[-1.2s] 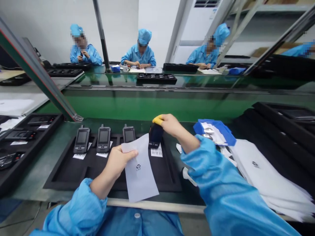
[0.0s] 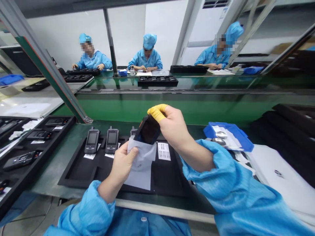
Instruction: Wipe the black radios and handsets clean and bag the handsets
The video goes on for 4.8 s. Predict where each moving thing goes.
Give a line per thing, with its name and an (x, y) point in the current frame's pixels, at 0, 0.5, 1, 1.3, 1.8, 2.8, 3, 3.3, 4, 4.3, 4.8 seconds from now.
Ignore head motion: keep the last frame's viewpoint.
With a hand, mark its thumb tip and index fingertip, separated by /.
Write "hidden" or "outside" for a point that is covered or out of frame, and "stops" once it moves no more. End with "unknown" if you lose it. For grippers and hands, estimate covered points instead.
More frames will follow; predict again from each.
black handset: (148, 132) (160, 138) (186, 144) (185, 145) hidden hidden hidden hidden hidden hidden hidden
translucent white bag: (141, 163) (151, 153) (168, 152) (170, 155) (199, 149) (163, 152) (163, 152) (161, 158) stops
black handset: (134, 134) (134, 134) (134, 134) (134, 134) (134, 134) (134, 134) (134, 134) (134, 134) (138, 140) (138, 143) (136, 113)
translucent white bag: (279, 174) (279, 174) (279, 174) (279, 174) (278, 175) (277, 176) (283, 176) (219, 157) (125, 167) (126, 166) (123, 160)
left hand: (139, 147)/(140, 145) (145, 139)/(147, 134) (163, 137)/(166, 138) (165, 137)/(166, 140) (189, 123)/(182, 131) (167, 157)/(154, 143) (167, 157)/(155, 145) (178, 155)/(167, 141) (120, 146)/(120, 146) (118, 145)/(118, 148) (124, 147)/(120, 145)
right hand: (149, 109)/(148, 114) (158, 118)/(158, 123) (193, 124)/(187, 129) (188, 124)/(186, 129) (263, 132)/(244, 117) (271, 166)/(279, 169) (290, 167)/(294, 168) (217, 149)/(216, 151) (132, 127)/(133, 130) (135, 128)/(135, 130) (152, 79)/(149, 85)

